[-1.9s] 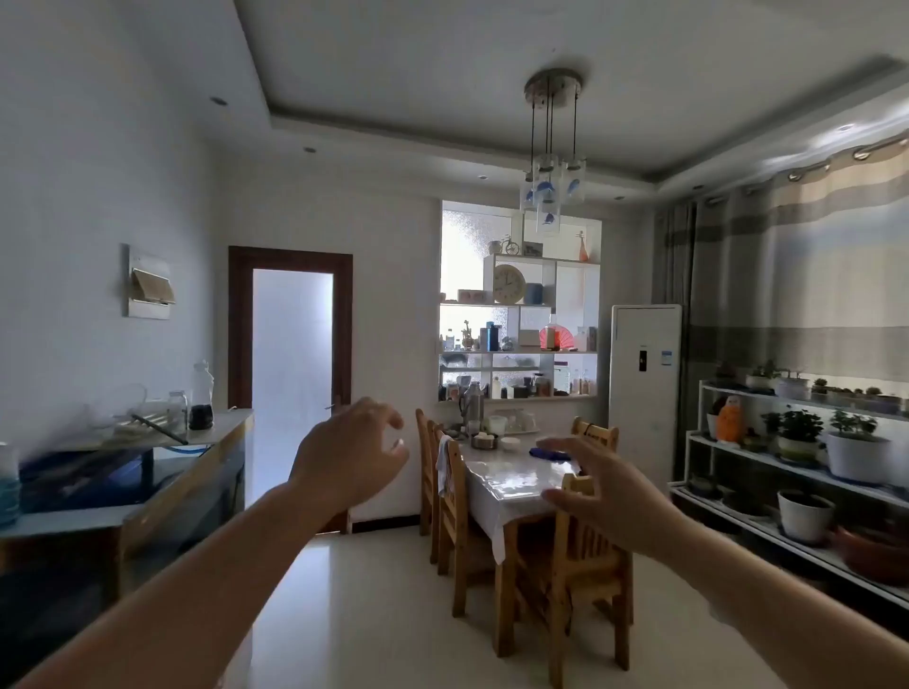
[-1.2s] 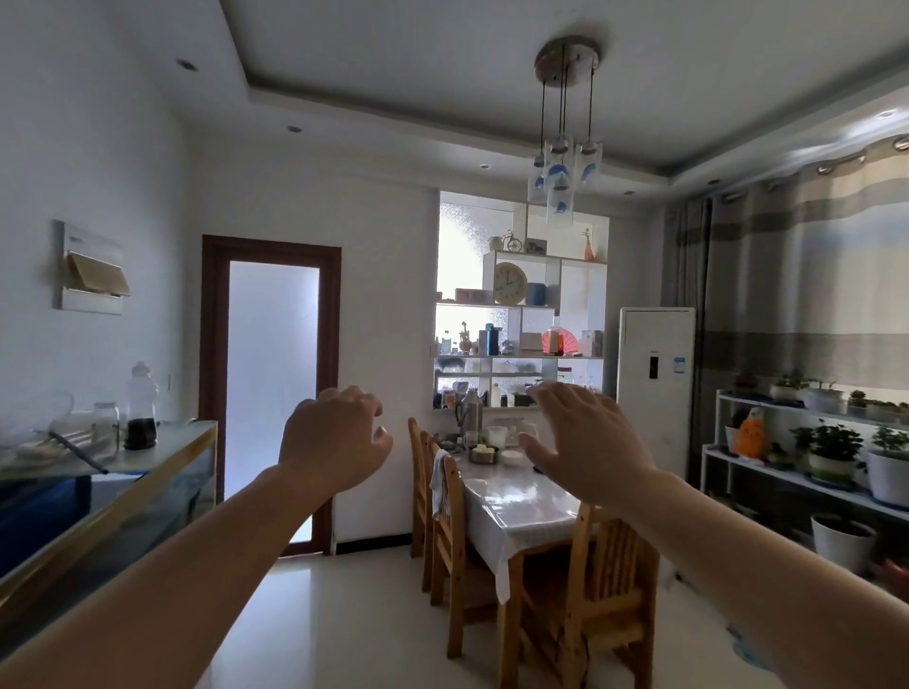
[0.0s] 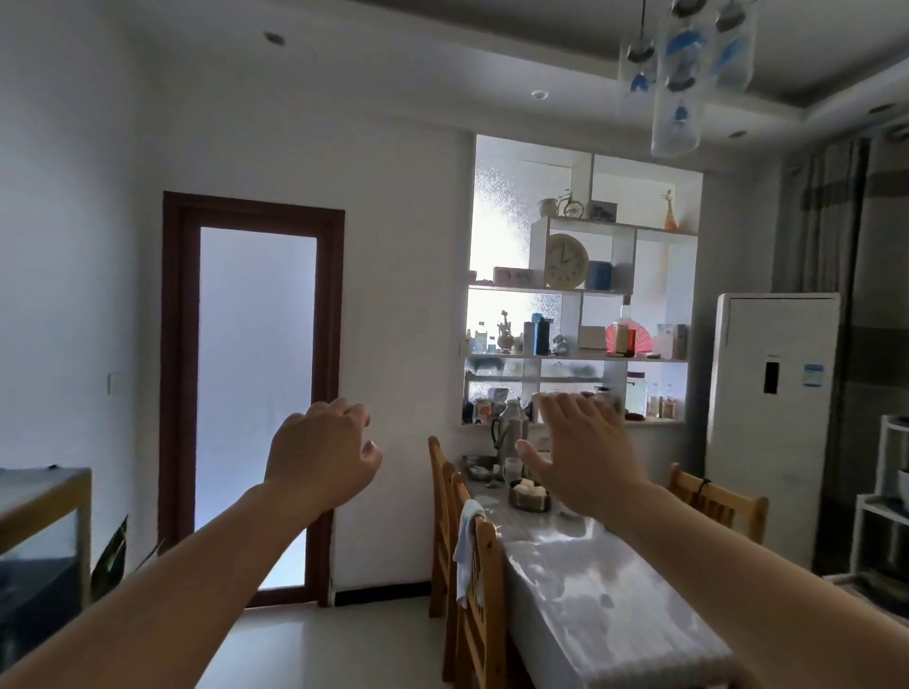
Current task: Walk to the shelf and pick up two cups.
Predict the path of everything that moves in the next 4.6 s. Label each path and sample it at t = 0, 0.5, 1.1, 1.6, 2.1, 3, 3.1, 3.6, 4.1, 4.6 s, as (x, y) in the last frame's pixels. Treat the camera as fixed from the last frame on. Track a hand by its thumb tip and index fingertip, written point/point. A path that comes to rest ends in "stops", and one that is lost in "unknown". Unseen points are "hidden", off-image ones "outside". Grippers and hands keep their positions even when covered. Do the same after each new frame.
left hand: (373, 433)/(366, 414) (378, 386)/(377, 375) (394, 375)/(394, 363) (413, 362)/(412, 353) (418, 356)/(420, 348) (445, 354)/(448, 347) (452, 352)/(455, 344) (477, 349)/(480, 342) (496, 349)/(498, 344) (509, 347)/(509, 342)
right hand: (515, 439)/(533, 399) (451, 392)/(465, 371) (442, 375)/(454, 361) (452, 362)/(464, 353) (448, 357)/(459, 348) (469, 354)/(478, 347) (473, 353)/(484, 346) (494, 351)/(504, 344) (508, 351)/(516, 344) (519, 352)/(528, 345)

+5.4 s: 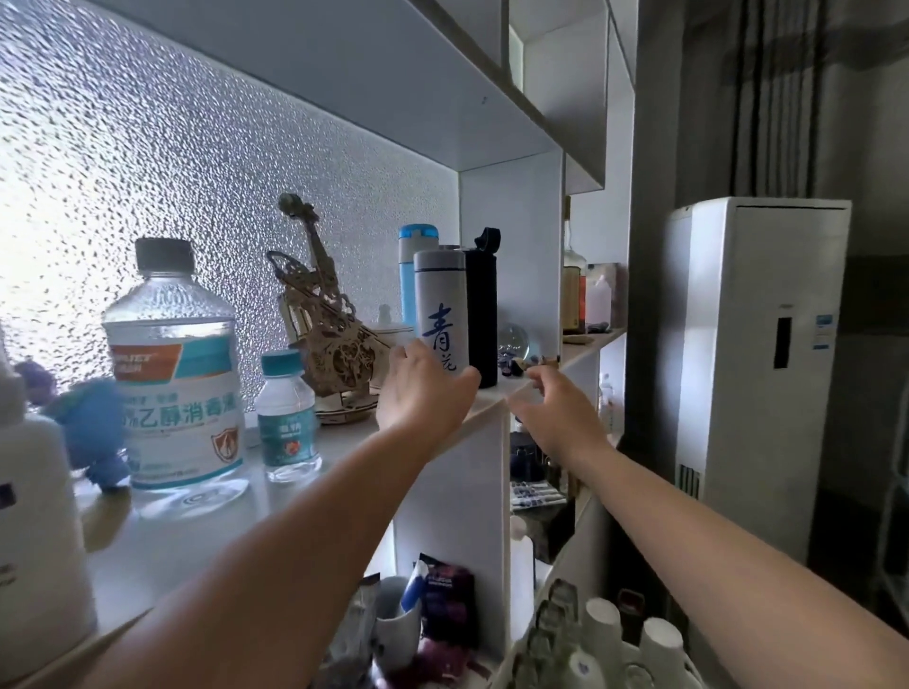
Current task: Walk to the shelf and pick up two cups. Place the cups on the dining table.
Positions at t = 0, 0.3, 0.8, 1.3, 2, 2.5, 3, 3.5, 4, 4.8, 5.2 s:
white thermos cup with blue characters: (442, 321) (442, 321) (442, 321) (441, 321) (440, 323) (439, 324) (441, 325) (449, 325) (486, 303) (850, 452) outside
black thermos cup with strap: (481, 318) (481, 318) (481, 318) (481, 319) (479, 318) (479, 318) (487, 318) (547, 311) (695, 322) outside outside
left hand: (465, 368)/(424, 349) (463, 367)/(424, 356) (473, 354)/(414, 347) (474, 359)/(423, 360) (476, 355)/(411, 359) (473, 352)/(419, 346) (474, 352)/(428, 349) (478, 354)/(438, 352) (524, 341)/(481, 334) outside/(836, 499) outside
right hand: (505, 390)/(523, 366) (500, 373)/(522, 360) (488, 354)/(514, 344) (467, 354)/(501, 332) (464, 349)/(490, 340) (460, 346)/(490, 340) (470, 348)/(490, 345) (527, 353)/(547, 338) (648, 372)/(697, 352) outside outside

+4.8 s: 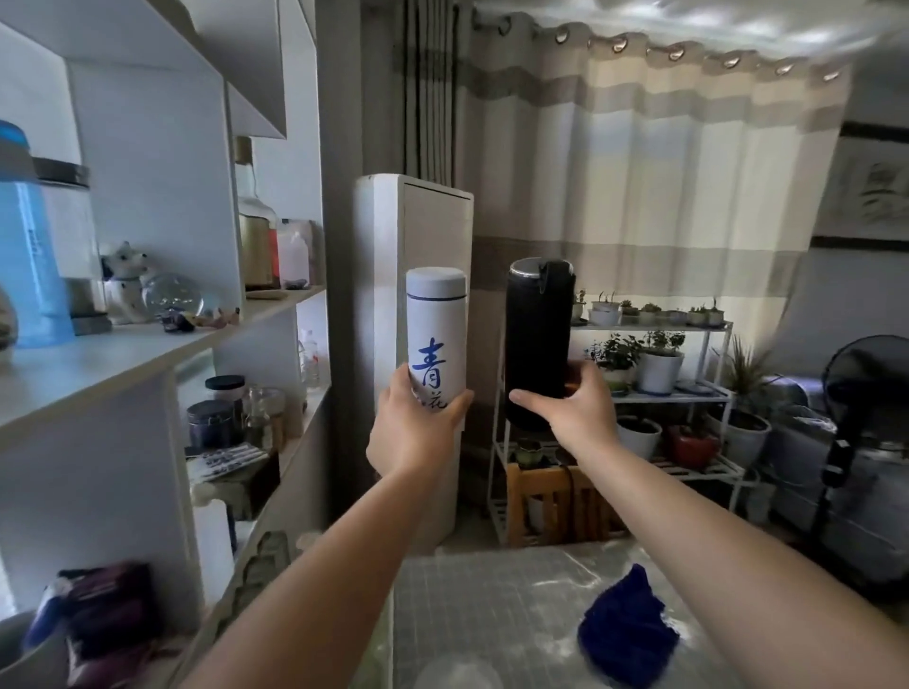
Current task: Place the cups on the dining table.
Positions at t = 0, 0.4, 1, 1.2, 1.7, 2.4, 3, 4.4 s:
white thermos cup with blue characters: (436, 354) (537, 433) (695, 580) (746, 627) outside outside outside outside
black thermos cup with strap: (538, 344) (643, 414) (812, 572) (869, 625) outside outside outside outside
left hand: (469, 386)/(430, 387) (576, 469)/(525, 457) (739, 634)/(671, 599) outside/(718, 646) outside outside outside outside
right hand: (510, 387)/(556, 365) (607, 458)/(653, 441) (783, 622)/(823, 593) (827, 672)/(876, 645) outside outside outside outside

